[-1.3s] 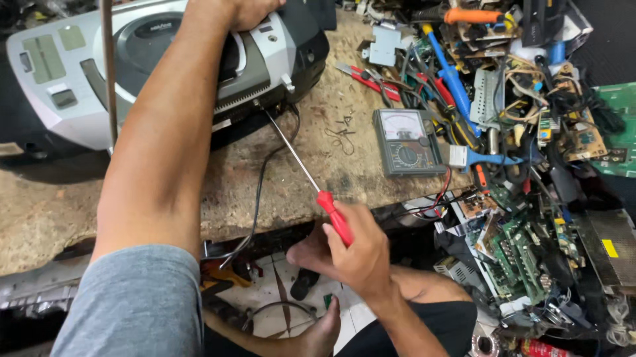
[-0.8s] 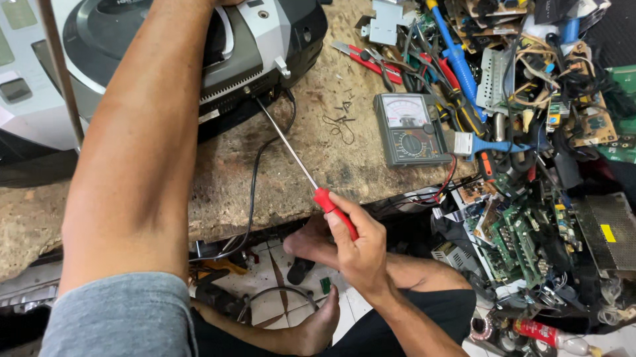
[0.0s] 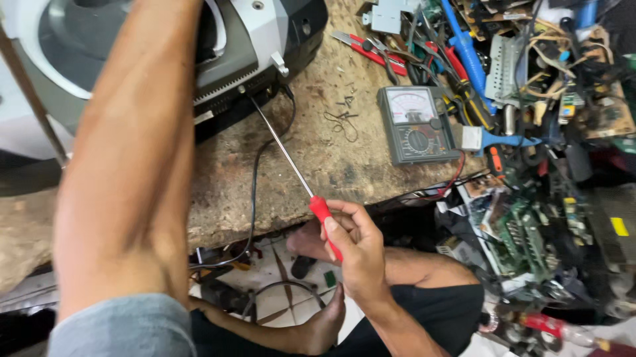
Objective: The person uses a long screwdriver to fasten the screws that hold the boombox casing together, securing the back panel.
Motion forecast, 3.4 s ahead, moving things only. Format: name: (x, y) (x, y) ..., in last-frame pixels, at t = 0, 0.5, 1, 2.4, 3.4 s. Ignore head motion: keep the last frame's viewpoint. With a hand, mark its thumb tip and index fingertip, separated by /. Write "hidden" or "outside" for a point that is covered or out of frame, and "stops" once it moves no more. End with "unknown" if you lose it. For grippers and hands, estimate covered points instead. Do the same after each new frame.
long red-handled screwdriver: (308, 190) (335, 244) (406, 258) (390, 203) (393, 189)
right hand: (328, 221)/(325, 207) (369, 307)/(362, 279) (424, 337)/(422, 309) (421, 277)/(422, 240) (429, 260)/(424, 218)

